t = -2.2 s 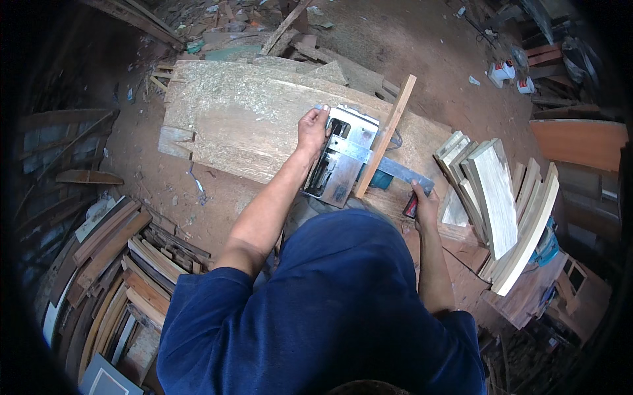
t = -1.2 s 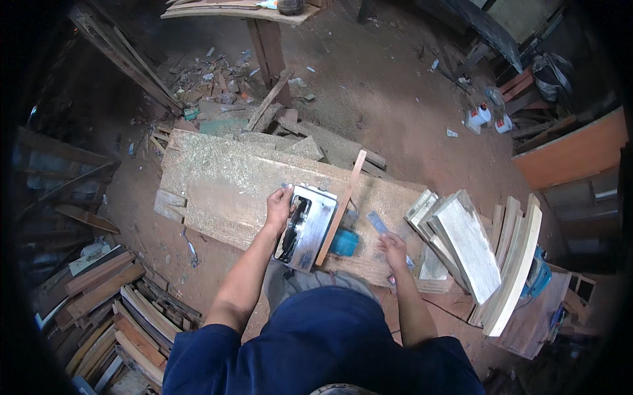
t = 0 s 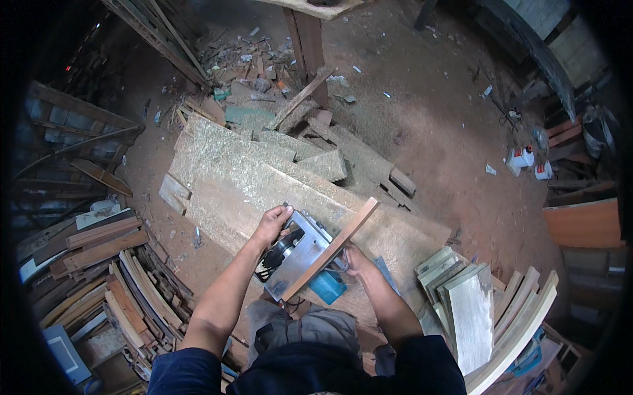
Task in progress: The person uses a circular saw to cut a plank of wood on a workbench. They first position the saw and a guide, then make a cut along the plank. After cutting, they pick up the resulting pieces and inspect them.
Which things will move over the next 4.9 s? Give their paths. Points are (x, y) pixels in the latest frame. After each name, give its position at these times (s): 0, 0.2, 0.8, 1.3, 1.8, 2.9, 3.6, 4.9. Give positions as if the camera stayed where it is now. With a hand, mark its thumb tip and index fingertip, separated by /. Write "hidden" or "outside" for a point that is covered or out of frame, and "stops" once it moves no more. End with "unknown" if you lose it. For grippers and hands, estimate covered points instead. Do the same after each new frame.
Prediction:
teal circular saw with wooden guide fence: (305, 259) (304, 258) (303, 259) (301, 262) (306, 283) (309, 300) (312, 291) (337, 253)
steel try square with red-labelled handle: (388, 276) (388, 276) (388, 276) (388, 276) (388, 276) (388, 276) (391, 289) (344, 302)
left hand: (292, 208)/(293, 218) (293, 207)/(294, 216) (291, 208)/(296, 216) (295, 210)/(299, 217) (319, 251)/(294, 248) (336, 306)/(319, 285) (324, 249)/(317, 257) (335, 203)/(332, 217)
right hand: (334, 241)/(325, 242) (336, 240)/(324, 246) (334, 247)/(322, 248) (329, 247)/(321, 252) (329, 274)/(325, 285) (329, 321)/(336, 323) (385, 298)/(400, 290) (362, 314)/(368, 318)

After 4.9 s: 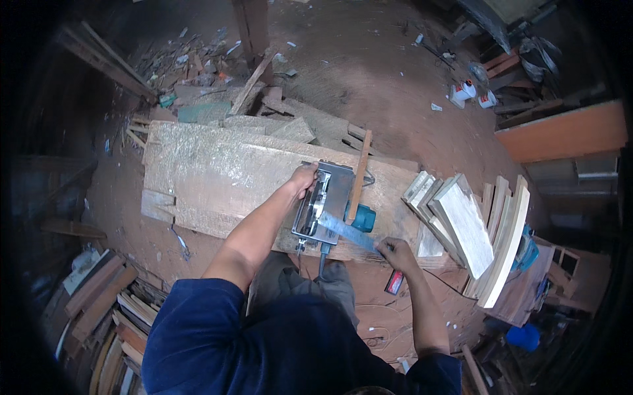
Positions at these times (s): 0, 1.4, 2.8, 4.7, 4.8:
teal circular saw with wooden guide fence: (332, 204) (328, 205) (322, 211) (317, 241) (318, 242)
steel try square with red-labelled handle: (360, 238) (361, 202) (364, 205) (385, 203) (385, 203)
left hand: (318, 161)/(318, 174) (314, 163)/(315, 175) (314, 165)/(316, 175) (302, 200)/(305, 212) (299, 202)/(301, 213)
right hand: (377, 245)/(382, 249) (370, 200)/(381, 208) (369, 204)/(381, 214) (335, 233)/(322, 234) (334, 239)/(321, 235)

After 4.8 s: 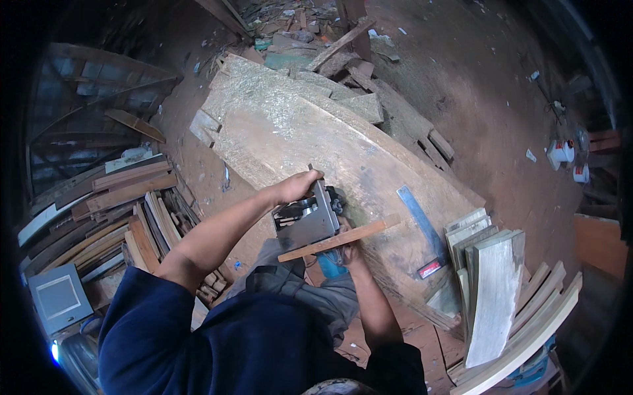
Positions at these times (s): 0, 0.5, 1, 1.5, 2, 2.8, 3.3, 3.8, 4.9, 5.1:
steel try square with red-labelled handle: (423, 225) (423, 225) (420, 217) (406, 232) (484, 361) (537, 349) stops
pale wooden plank with rough edge: (497, 295) (497, 295) (497, 295) (497, 295) (497, 295) (493, 293) (493, 291) (492, 290) (436, 325) (425, 328)
left hand: (319, 172)/(322, 187) (283, 175)/(285, 183) (289, 266)/(287, 273) (279, 275)/(276, 279) (279, 317)/(280, 323) (302, 330)/(303, 333) (301, 344)/(304, 347) (304, 331)/(305, 332) (437, 352)/(439, 334) (425, 355)/(428, 334)
right hand: (339, 230)/(330, 221) (335, 230)/(337, 221) (425, 245)/(437, 230) (415, 259)/(419, 250) (477, 373)/(483, 365) (481, 333)/(518, 315) unknown

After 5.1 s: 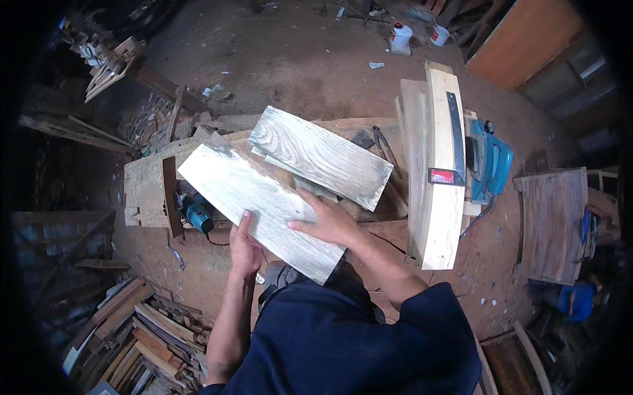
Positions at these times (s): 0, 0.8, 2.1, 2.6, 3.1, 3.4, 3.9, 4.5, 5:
pale wooden plank with rough edge: (262, 207) (243, 222) (197, 261) (188, 293) (154, 290) (139, 281) (138, 265) (144, 263) (148, 254)
left hand: (247, 213)/(254, 204) (222, 227)/(231, 216) (197, 275)/(202, 261) (216, 304)/(216, 300) (181, 302)/(183, 298) (162, 294)/(166, 291) (151, 277)/(157, 275) (154, 277)/(162, 276) (155, 270)/(165, 271)
right hand: (291, 228)/(307, 194) (280, 236)/(286, 216) (246, 260)/(245, 245) (226, 283)/(221, 268) (191, 284)/(190, 270) (168, 279)/(168, 265) (210, 251)/(219, 245) (220, 204)/(223, 192) (221, 198)/(217, 182)

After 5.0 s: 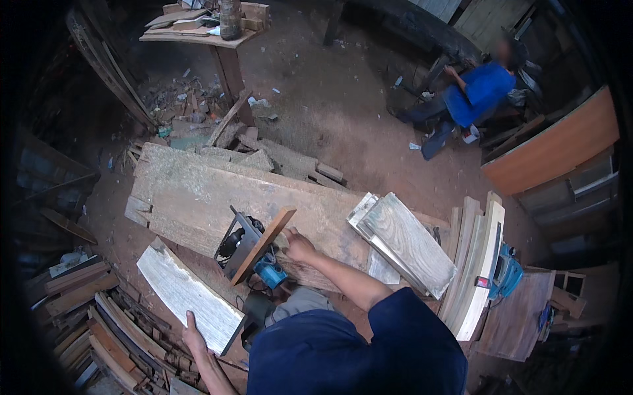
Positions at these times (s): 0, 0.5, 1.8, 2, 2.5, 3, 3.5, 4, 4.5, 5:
teal circular saw with wooden guide fence: (253, 254) (254, 250) (260, 262) (257, 269) (293, 305) (311, 313) (268, 309) (233, 309) (214, 323) (224, 323)
pale wooden plank with rough edge: (189, 294) (186, 289) (180, 269) (175, 269) (186, 246) (187, 236) (176, 242) stops
left hand: (189, 311)/(194, 309) (186, 305)/(190, 305) (188, 282)/(192, 283) (184, 275)/(189, 276) (195, 251)/(205, 253) (198, 245)/(203, 250) (231, 299)/(239, 303) (283, 326)/(271, 308) (258, 337)/(254, 320) (187, 272)/(196, 268)
right hand: (285, 249)/(284, 229) (274, 249)/(267, 235) (283, 267)/(285, 254) (289, 273)/(293, 259) (340, 311)/(342, 294) (354, 329)/(361, 311) (317, 315)/(318, 298) (277, 316)/(273, 300) (258, 341)/(257, 318) (279, 349)/(271, 323)

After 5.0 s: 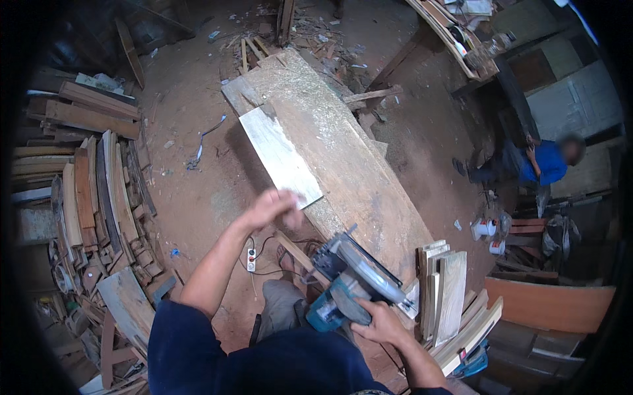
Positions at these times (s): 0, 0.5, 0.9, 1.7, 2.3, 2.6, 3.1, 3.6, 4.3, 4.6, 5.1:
teal circular saw with wooden guide fence: (349, 283) (362, 292) (359, 281) (360, 274) (353, 270) (342, 254) (318, 241) (320, 234) (316, 232) (321, 234) (329, 246)
left hand: (292, 200)/(299, 202) (281, 185)/(274, 187) (276, 186)/(275, 188) (234, 284)/(236, 287) (201, 92)/(167, 85) (208, 127)/(196, 114) (176, 129)/(202, 61) unknown
right hand: (352, 326)/(355, 299) (364, 331)/(368, 309) (362, 321)/(364, 297) (360, 306)/(360, 281) (350, 297)/(352, 274) (339, 280)/(341, 256) (315, 262)/(319, 244) (316, 254)/(322, 236) (314, 251)/(319, 234) (316, 255)/(322, 239) (328, 271)/(332, 252)

